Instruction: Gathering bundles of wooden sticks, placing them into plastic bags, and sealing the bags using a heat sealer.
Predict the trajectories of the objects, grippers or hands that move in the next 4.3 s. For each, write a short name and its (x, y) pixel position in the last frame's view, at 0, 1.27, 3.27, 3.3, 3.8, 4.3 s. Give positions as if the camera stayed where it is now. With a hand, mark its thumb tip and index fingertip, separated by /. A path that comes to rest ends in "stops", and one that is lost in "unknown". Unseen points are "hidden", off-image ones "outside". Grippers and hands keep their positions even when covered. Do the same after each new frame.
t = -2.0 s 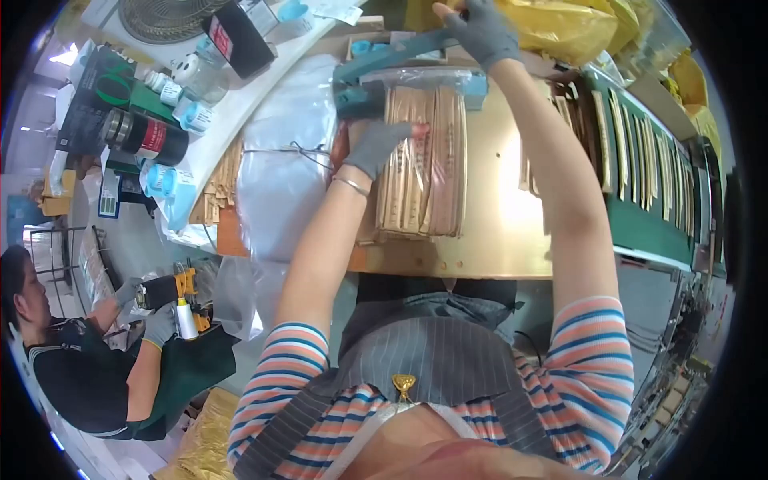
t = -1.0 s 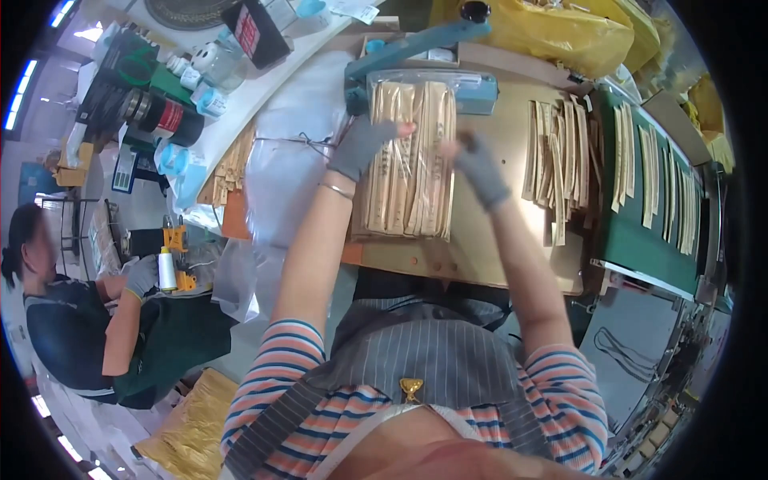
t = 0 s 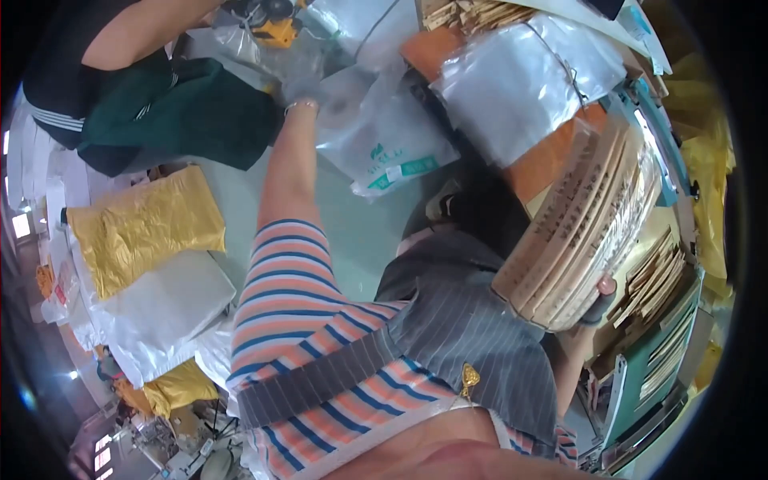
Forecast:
bagged pack of wooden sticks: (578, 226) (582, 283) hidden hidden hidden hidden
large clear plastic sack with green print: (378, 132) (652, 382) (368, 161) (362, 160) (354, 111) (354, 111)
bundle of paper-wrapped wooden sticks: (648, 280) (648, 280) (648, 280) (648, 280) (643, 273) (642, 255)
left hand: (329, 82)/(312, 65) (566, 377)/(609, 343) (302, 196)/(319, 194) (294, 193)/(314, 188) (611, 246)/(607, 224) (653, 258)/(647, 240)
right hand: (604, 281)/(583, 241) (579, 297)/(607, 284) (405, 142)/(403, 113) (414, 143)/(412, 100) (660, 271)/(659, 295) (657, 265)/(653, 249)

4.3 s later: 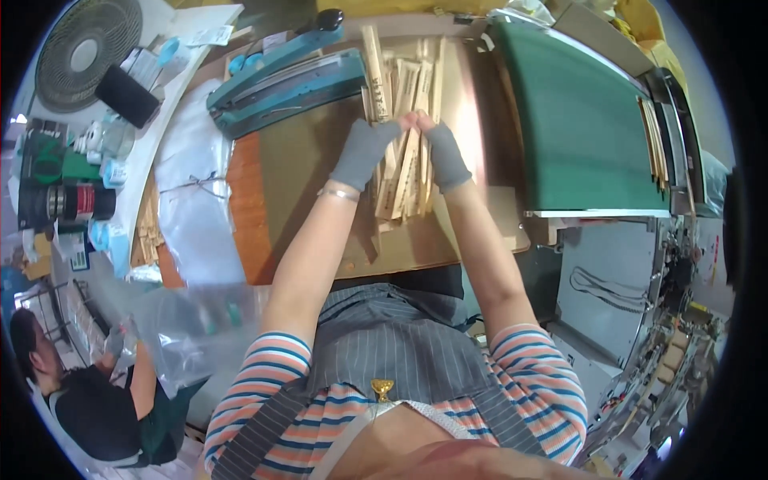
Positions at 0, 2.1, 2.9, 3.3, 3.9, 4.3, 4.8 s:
teal heat sealer arm: (274, 60) (274, 60) (274, 60) (273, 62) (273, 64) (273, 65) (275, 77)
bundle of paper-wrapped wooden sticks: (402, 134) (393, 358) (388, 310) (397, 205) (232, 309) (313, 181) (298, 148)
small clear plastic bag: hidden (282, 174) (347, 195) (344, 90) (325, 155) (332, 159) (319, 146)
left hand: (406, 121)/(393, 115) (252, 158)/(268, 152) (328, 184)/(327, 179) (309, 105)/(321, 107) (251, 194)/(271, 147) (313, 152)/(308, 146) (294, 122)/(297, 118)
right hand: (420, 115)/(408, 107) (348, 231)/(332, 212) (384, 205)/(394, 188) (429, 114)/(433, 92) (317, 184)/(337, 149) (331, 22)/(349, 28) (338, 36)/(346, 36)

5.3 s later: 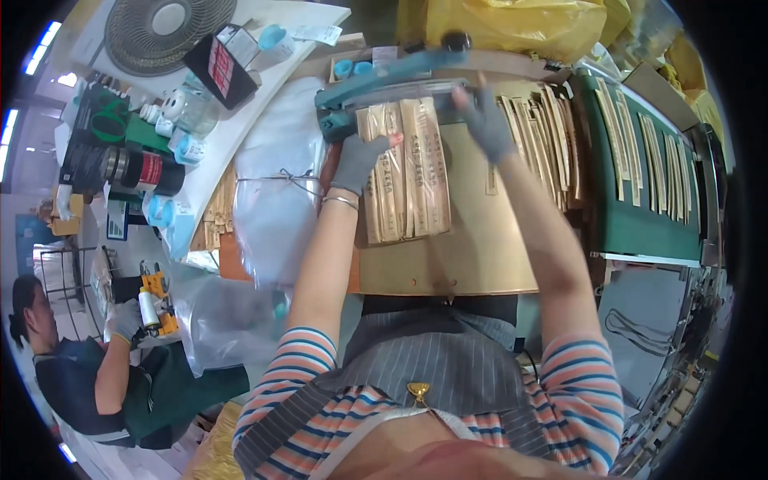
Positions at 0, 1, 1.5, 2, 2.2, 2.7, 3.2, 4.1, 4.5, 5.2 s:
bundle of paper-wrapped wooden sticks: (403, 170) (372, 204) stops
small clear plastic bag: (403, 166) (373, 202) stops
bundle of paper-wrapped wooden sticks: (542, 142) (542, 142) (542, 142) (542, 142) (541, 150) (502, 164) (518, 237) (469, 339) (486, 311) (532, 258)
small clear plastic bag: hidden (387, 257) (437, 205) (465, 147) (465, 147) (465, 147) (465, 147) (476, 246) (483, 245) (521, 189)
left hand: (397, 140)/(391, 129) (369, 239)/(384, 243) (387, 196)/(394, 156) (501, 137)/(470, 124) (526, 131)/(489, 115) (501, 150)/(488, 135) (501, 266)/(509, 196) (447, 321)/(440, 306) (479, 224)/(472, 216) (496, 181)/(496, 166)
right hand: (456, 92)/(466, 78) (409, 262)/(408, 245) (566, 144)/(584, 121) (606, 135)/(616, 127) (541, 120)/(571, 116) (501, 150)/(488, 143) (490, 273)/(523, 178) (514, 285)/(464, 253) (538, 239)/(546, 237) (596, 188)/(595, 176)

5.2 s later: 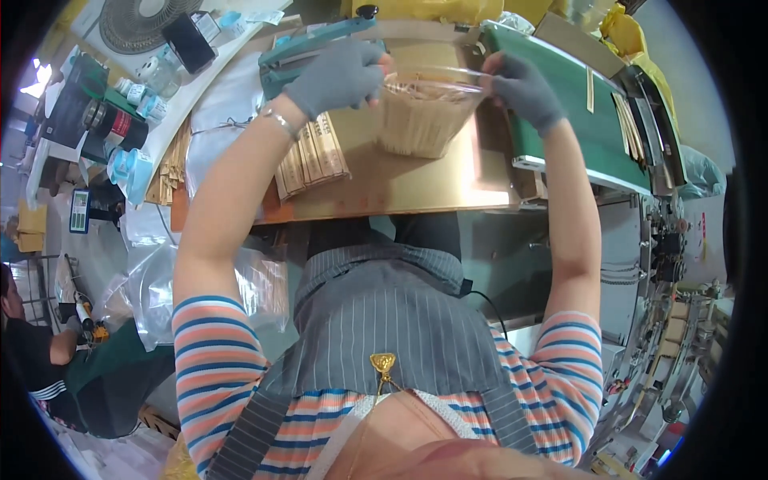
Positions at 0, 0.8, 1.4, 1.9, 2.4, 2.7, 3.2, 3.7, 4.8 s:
teal heat sealer arm: (314, 40) (308, 38) (317, 56) (318, 39) stops
large clear plastic sack with green print: (168, 292) (168, 292) (168, 292) (168, 292) (168, 292) (206, 296) (198, 302) (273, 322) (211, 315)
bundle of paper-wrapped wooden sticks: (312, 156) (312, 156) (312, 156) (300, 153) (280, 212) (319, 179) (188, 303) (202, 318) (207, 315)
small clear plastic bag: (312, 156) (312, 156) (312, 156) (300, 153) (280, 212) (319, 179) (188, 303) (202, 318) hidden
bundle of paper-wrapped wooden sticks: (424, 114) (342, 116) (336, 108) (304, 131) (285, 202) (324, 173) (190, 296) (216, 323) (215, 313)
small clear plastic bag: (428, 106) (350, 119) (344, 119) (312, 136) (318, 184) (360, 155) (224, 269) (229, 310) hidden
left hand: (384, 67)/(389, 67) (333, 92)/(335, 96) (327, 87)/(327, 98) (291, 124)/(282, 119) (165, 253)/(153, 254) (159, 314)/(151, 318) (270, 341)/(262, 325) (256, 352)/(252, 356) (180, 370)/(196, 374)
right hand: (484, 78)/(483, 73) outside (367, 29)/(379, 31) (315, 138)/(333, 122) (317, 184)/(308, 183) (364, 157)/(357, 150) (196, 263)/(194, 245) (252, 324)/(224, 288) (232, 294)/(199, 280)

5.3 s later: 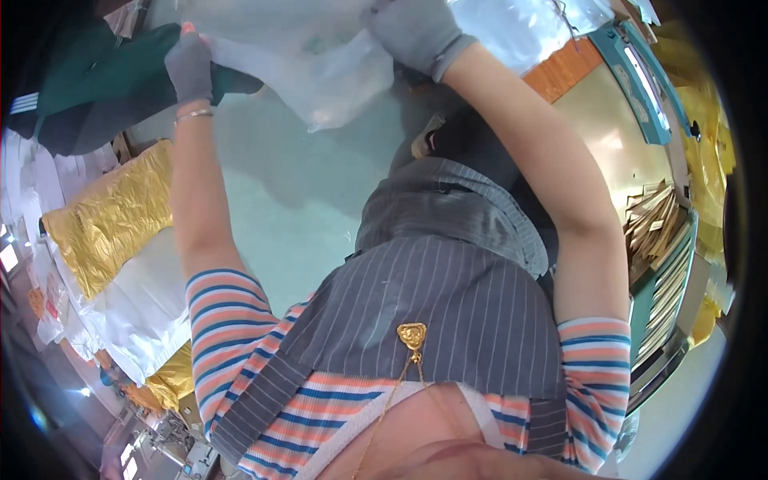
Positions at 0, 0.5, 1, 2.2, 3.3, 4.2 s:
large clear plastic sack with green print: (306, 54) (322, 57) (327, 42) stops
bundle of paper-wrapped wooden sticks: (650, 222) (650, 222) (651, 208) (647, 197) (607, 236) (592, 230)
left hand: (188, 28)/(207, 46) (183, 44)/(185, 42) (608, 137)/(612, 124) (653, 182)/(636, 154) (623, 204)/(622, 201) (475, 6)/(462, 12)
right hand: (379, 27)/(384, 25) (409, 72)/(404, 18) (651, 196)/(668, 215) (656, 187)/(646, 203) (634, 183)/(623, 156) (631, 180)/(621, 162)

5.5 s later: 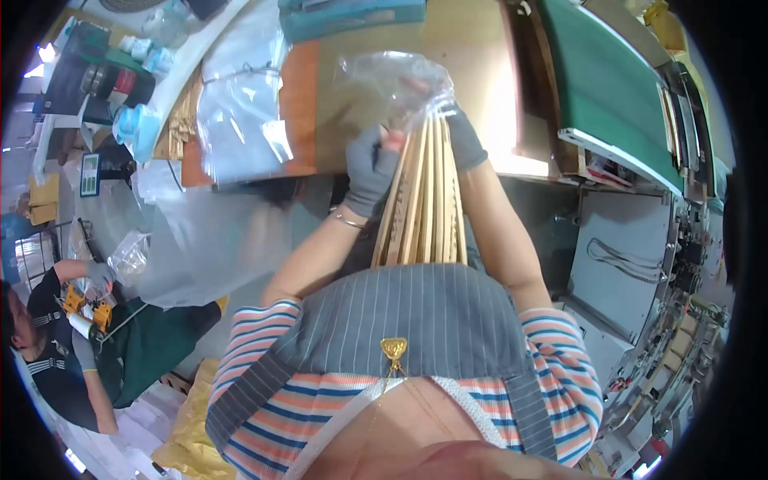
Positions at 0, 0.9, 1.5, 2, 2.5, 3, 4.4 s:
teal heat sealer arm: (350, 4) (350, 4) (350, 4) outside (342, 2) outside outside
bundle of paper-wrapped wooden sticks: (422, 186) (413, 43) (370, 39) (374, 60) (358, 45) (356, 47) (350, 66)
small clear plastic bag: (402, 86) (415, 33) (373, 27) (374, 52) (358, 41) (357, 34) (350, 66)
left hand: (398, 136)/(391, 150) outside/(354, 1) outside (373, 39)/(374, 44) (352, 30)/(354, 37) (352, 45)/(349, 37) (374, 89)/(397, 106)
right hand: (432, 98)/(405, 91) (490, 2)/outside outside/(441, 5) outside outside (377, 72)/(393, 41) (455, 92)/(462, 95)

